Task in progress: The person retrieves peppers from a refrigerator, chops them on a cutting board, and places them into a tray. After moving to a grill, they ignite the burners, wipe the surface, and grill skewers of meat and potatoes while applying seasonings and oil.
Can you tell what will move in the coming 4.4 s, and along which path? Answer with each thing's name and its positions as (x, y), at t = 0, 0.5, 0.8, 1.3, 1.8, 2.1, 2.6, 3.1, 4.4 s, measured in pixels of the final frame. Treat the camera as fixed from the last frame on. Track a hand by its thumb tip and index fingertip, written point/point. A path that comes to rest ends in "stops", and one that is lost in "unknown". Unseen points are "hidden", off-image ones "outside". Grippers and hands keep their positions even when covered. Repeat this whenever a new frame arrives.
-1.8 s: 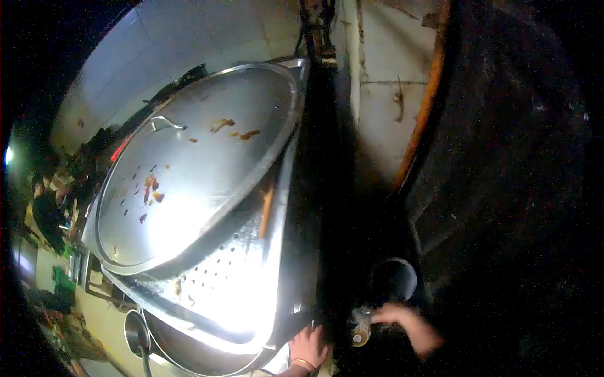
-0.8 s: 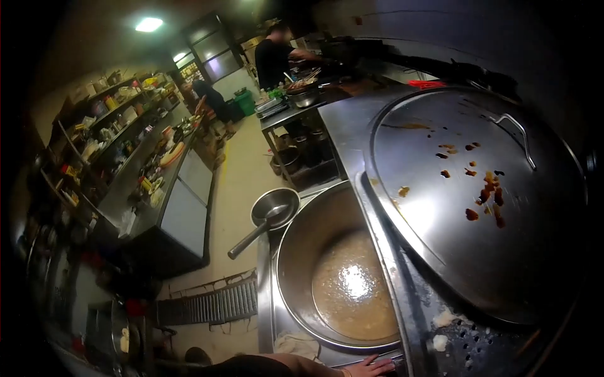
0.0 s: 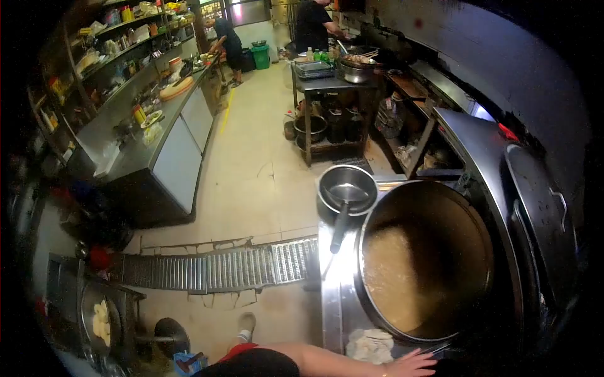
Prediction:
red long-nosed lighter: (508, 132) (508, 132) (508, 132) (508, 132) (508, 132) (508, 132) (508, 132) (515, 133) (460, 87)

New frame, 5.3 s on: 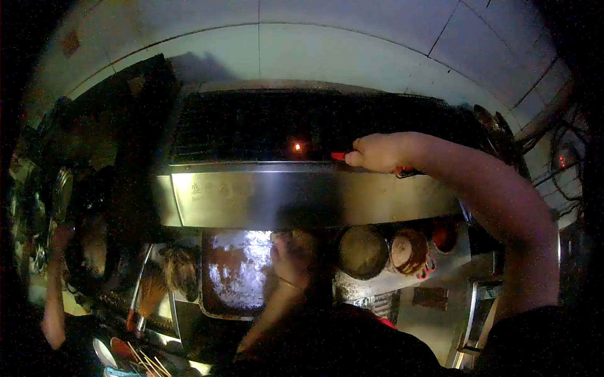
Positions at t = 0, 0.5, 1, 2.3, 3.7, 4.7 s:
red long-nosed lighter: (345, 156) (343, 157) (363, 157) (269, 162) (541, 257) hidden
left hand: (277, 234)/(290, 233) (270, 233)/(292, 232) (283, 246)/(304, 245) (264, 269)/(281, 264) (357, 268)/(364, 273) unknown
right hand: (347, 159)/(364, 159) (346, 163)/(368, 164) (357, 161)/(392, 170) (219, 171)/(260, 174) (544, 275)/(549, 269) (440, 346)/(436, 329)

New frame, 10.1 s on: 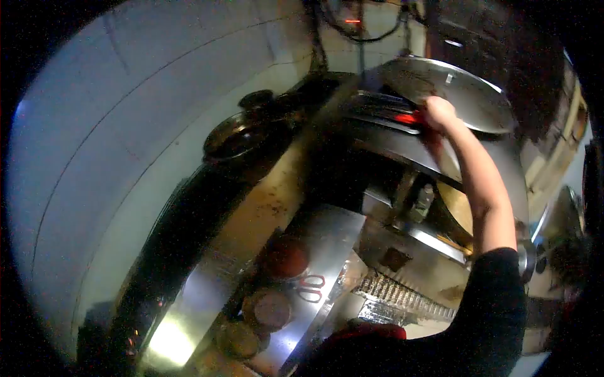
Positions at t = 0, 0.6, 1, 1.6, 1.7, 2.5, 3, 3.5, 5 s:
stained cleaning rag: hidden (151, 375) outside (133, 374) stops
dark wire grill brush: (401, 106) hidden hidden (113, 345) (108, 355) (103, 351) (121, 291) (144, 309) (140, 321)
left hand: (162, 362)/(155, 363) outside outside outside/(124, 374) stops
right hand: (427, 111)/(427, 111) (407, 110)/(408, 105) (380, 99)/(382, 90) (121, 341)/(125, 337) (116, 349)/(119, 345) (109, 343)/(111, 339) (126, 293)/(128, 286) (152, 314)/(160, 309) (150, 309)/(152, 305)

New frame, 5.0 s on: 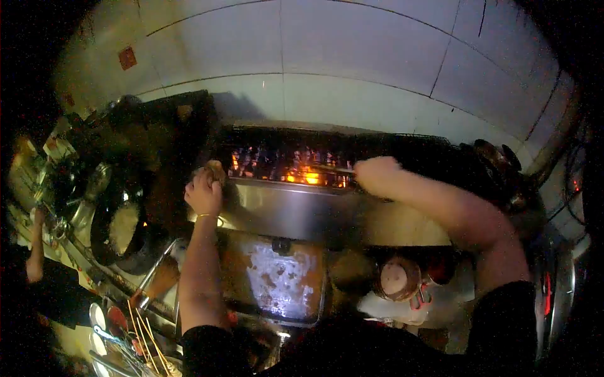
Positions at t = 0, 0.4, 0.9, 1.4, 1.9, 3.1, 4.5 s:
stained cleaning rag: (213, 172) (213, 172) (280, 180) (229, 176) (235, 121) (227, 120) (282, 163)
dark wire grill brush: (330, 170) (320, 153) (308, 128) (426, 226) (436, 247) (425, 228) (437, 249)
left hand: (214, 183)/(207, 174) (216, 184)/(207, 174) (293, 200)/(288, 184) (234, 189)/(232, 179) (251, 125)/(246, 118) (223, 134)/(234, 121) (280, 184)/(277, 172)
right hand: (365, 179)/(365, 177) (345, 178)/(345, 176) (328, 167)/(329, 168) (428, 255)/(422, 254) (437, 269)/(435, 263) (428, 253)/(425, 248) (439, 288)/(434, 285)

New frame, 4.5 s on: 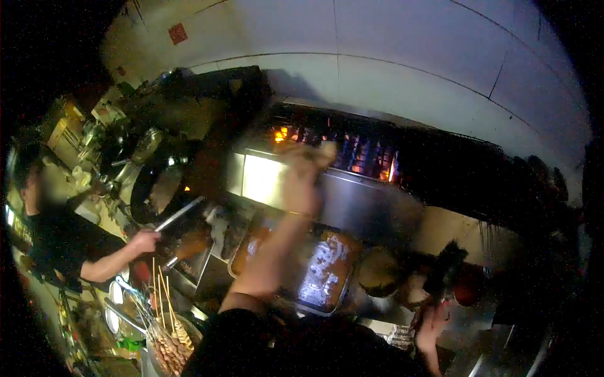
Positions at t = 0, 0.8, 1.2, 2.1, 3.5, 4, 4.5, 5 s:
stained cleaning rag: (313, 156) (272, 174) (438, 227) (490, 307) hidden hidden hidden hidden
dark wire grill brush: (445, 269) (505, 330) hidden hidden hidden hidden hidden hidden
bunch of meat skewers: (166, 347) (166, 347) (166, 347) (166, 347) (166, 347) (166, 347) (164, 352) (150, 289)
left hand: (308, 175)/(307, 164) (276, 203)/(276, 186) (418, 248)/(434, 232) (460, 334)/(470, 317) outside outside outside outside
right hand: (436, 308)/(433, 303) (483, 346)/(473, 345) unknown

